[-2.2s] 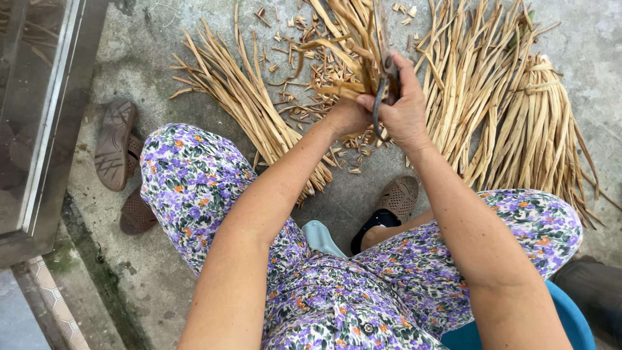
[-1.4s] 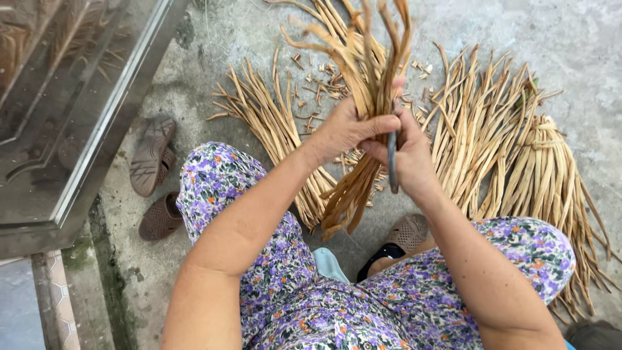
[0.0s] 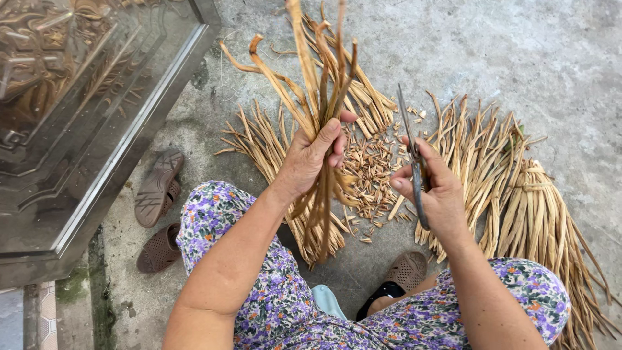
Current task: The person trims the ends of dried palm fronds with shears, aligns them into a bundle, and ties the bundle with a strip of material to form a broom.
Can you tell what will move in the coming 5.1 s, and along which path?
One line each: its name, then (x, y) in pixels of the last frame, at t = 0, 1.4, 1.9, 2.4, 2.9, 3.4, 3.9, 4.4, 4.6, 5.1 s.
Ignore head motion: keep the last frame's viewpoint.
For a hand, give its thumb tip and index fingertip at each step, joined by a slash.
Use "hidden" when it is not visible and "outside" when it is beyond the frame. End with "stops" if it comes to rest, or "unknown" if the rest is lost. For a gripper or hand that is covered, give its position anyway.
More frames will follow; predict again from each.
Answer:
metal shears: (415, 165) (433, 170) (408, 179) (423, 175) (413, 181) (442, 167) (448, 202) (410, 190) (431, 186) (365, 170)
bunch of dried fronds: (321, 136) (315, 147) (316, 146) (317, 146) (322, 151) (319, 151) (319, 169) (315, 189) (314, 187) (335, 143)
left hand: (334, 123)/(354, 120) (332, 156)/(340, 154) (336, 159)/(339, 152) (336, 159)/(341, 144) (337, 168)/(339, 153) (327, 160)/(316, 178) (341, 183)/(348, 158) (329, 196)/(352, 179) (334, 195)/(347, 175) (345, 120)/(359, 130)
right hand: (391, 184)/(407, 139) (409, 192)/(417, 153) (388, 202)/(406, 160) (402, 199)/(410, 167) (401, 207)/(412, 171) (421, 190)/(424, 162) (417, 217)/(421, 174) (392, 217)/(401, 180) (406, 194)/(411, 178) (340, 210)/(353, 159)

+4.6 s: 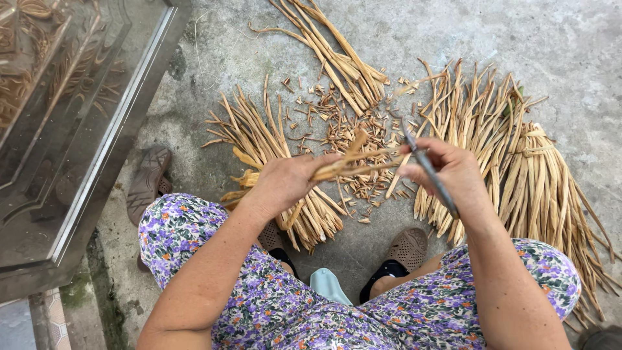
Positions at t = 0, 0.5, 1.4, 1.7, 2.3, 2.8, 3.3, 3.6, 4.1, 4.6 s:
metal shears: (424, 163) (356, 150) (424, 122) (432, 126) (471, 148) (398, 218) (376, 223) stops
bunch of dried fronds: (306, 173) (320, 127) (350, 151) (280, 165) (279, 171) hidden hidden hidden hidden hidden
bunch of dried fronds: hidden hidden hidden hidden hidden hidden (456, 169) (460, 169) (467, 170) (409, 155)
left hand: (327, 180)/(338, 157) (325, 103)/(343, 111) (371, 167)/(361, 150) (297, 169)/(282, 163) (316, 198)/(269, 190) (297, 194)/(250, 192) (286, 180)/(266, 161) (286, 179)/(272, 162) (295, 175)/(287, 160) (375, 157)/(372, 146)
right hand: (400, 173)/(404, 155) (332, 195)/(342, 141) (404, 90)/(409, 96) (415, 101)/(413, 107) (457, 141)/(456, 145) (385, 221)/(399, 220) (425, 198)/(428, 200) (432, 185)/(479, 191) (450, 187)/(459, 189) (394, 158)/(397, 154)

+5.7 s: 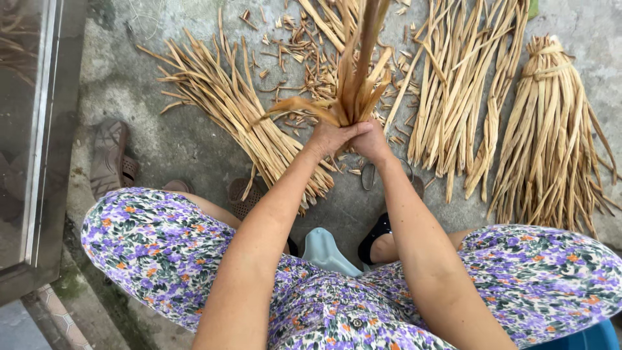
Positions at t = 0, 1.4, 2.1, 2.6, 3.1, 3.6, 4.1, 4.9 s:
metal shears: (370, 173) (388, 153) (383, 153) (372, 157) (383, 134) (424, 106) (432, 107) (403, 130)
bunch of dried fronds: (352, 97) (255, 58) (242, 62) (247, 45) (246, 39) (270, 59) (274, 65) (299, 76)
left hand: (372, 127)/(357, 105) (283, 46)/(278, 71) (270, 51)/(267, 67) (275, 39)/(277, 43) (278, 40)/(279, 36) (302, 72)/(304, 62) (303, 83)/(308, 78) (325, 104)/(328, 78)
right hand: (338, 128)/(336, 114) (362, 171)/(377, 160) (368, 169)/(399, 141) (363, 167)/(382, 148) (377, 132)/(380, 118) (412, 149)/(409, 94) (410, 146)/(414, 104) (387, 168)/(402, 120)

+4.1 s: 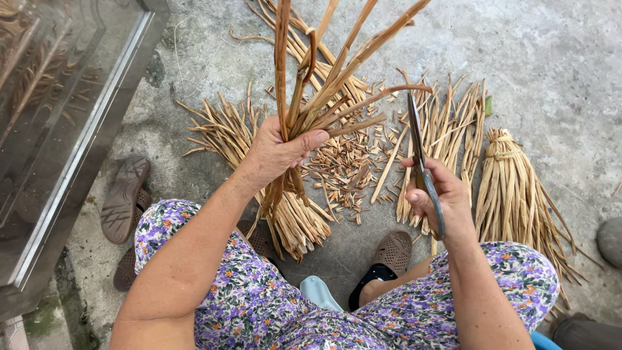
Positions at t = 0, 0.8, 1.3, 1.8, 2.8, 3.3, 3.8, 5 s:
metal shears: (421, 167) (397, 185) (399, 184) (405, 174) (438, 182) (391, 185) (442, 179) (444, 175)
bunch of dried fronds: (299, 122) (317, 132) (312, 130) (316, 139) (311, 133) (325, 147) (316, 140) (319, 161)
left hand: (324, 136)/(325, 134) (338, 154)/(341, 136) (328, 134)/(332, 146) (320, 147)/(328, 165) (316, 136)/(312, 159) (335, 151)/(331, 169) (317, 142)/(324, 157) (325, 169)/(328, 170)
right hand: (405, 195)/(406, 163) (384, 215)/(396, 176) (385, 208)/(390, 178) (393, 195)/(393, 172) (409, 196)/(422, 167) (376, 209)/(395, 173) (413, 193)/(426, 167) (425, 198)/(428, 166)

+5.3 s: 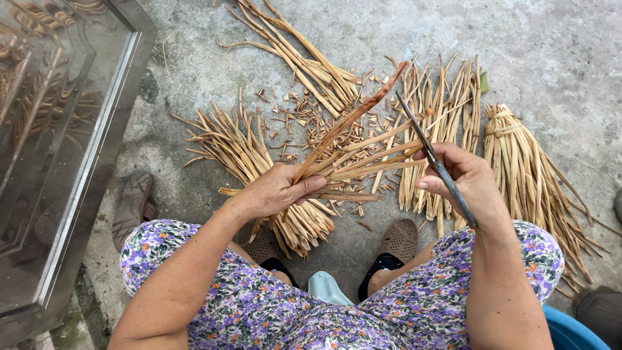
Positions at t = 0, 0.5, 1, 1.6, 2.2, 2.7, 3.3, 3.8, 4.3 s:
metal shears: (432, 160) (429, 166) (468, 130) (342, 174) (343, 175) (419, 131) (396, 131) (417, 148) (370, 224)
bunch of dried fronds: (321, 167) (321, 173) (309, 153) (311, 123) (317, 147) (381, 145) (255, 163) (261, 178) hidden
left hand: (323, 181)/(321, 189) (331, 181)/(331, 186) (330, 180)/(330, 163) (318, 116)/(339, 116) (304, 96)/(340, 95) (382, 206)/(367, 157) (277, 162)/(266, 155) (301, 205)/(263, 210) (297, 209)/(248, 207)
right hand: (418, 184)/(420, 157) (403, 191)/(422, 146) (445, 153)/(444, 128) (324, 200)/(332, 160) (310, 193)/(316, 171) (386, 108)/(390, 98) (388, 109)/(385, 112) (407, 144)/(406, 147) (370, 238)/(381, 229)

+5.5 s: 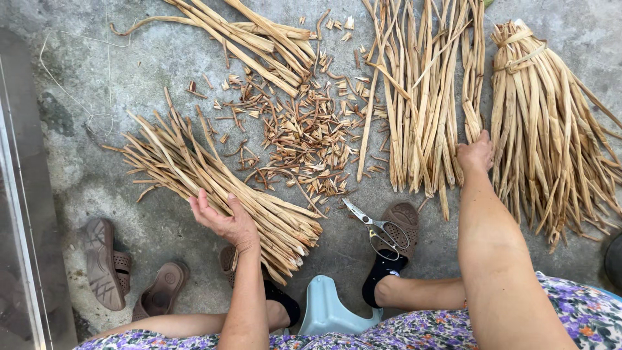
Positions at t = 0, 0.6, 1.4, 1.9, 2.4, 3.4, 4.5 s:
bunch of dried fronds: (473, 83) (495, 107) (290, 265) (212, 288) (248, 231) (236, 231) (220, 241)
left hand: (229, 196)/(200, 191) (233, 190)/(209, 182) (304, 168)/(309, 162) (310, 176)/(302, 162) (279, 103)/(288, 114) (197, 77)/(210, 94) (163, 83)/(179, 93)
right hand: (458, 143)/(486, 126) (483, 100)/(478, 105) (305, 183)/(309, 171) (306, 182)/(306, 165) (303, 182)/(293, 172) (316, 195)/(303, 186) (301, 206)/(294, 205)

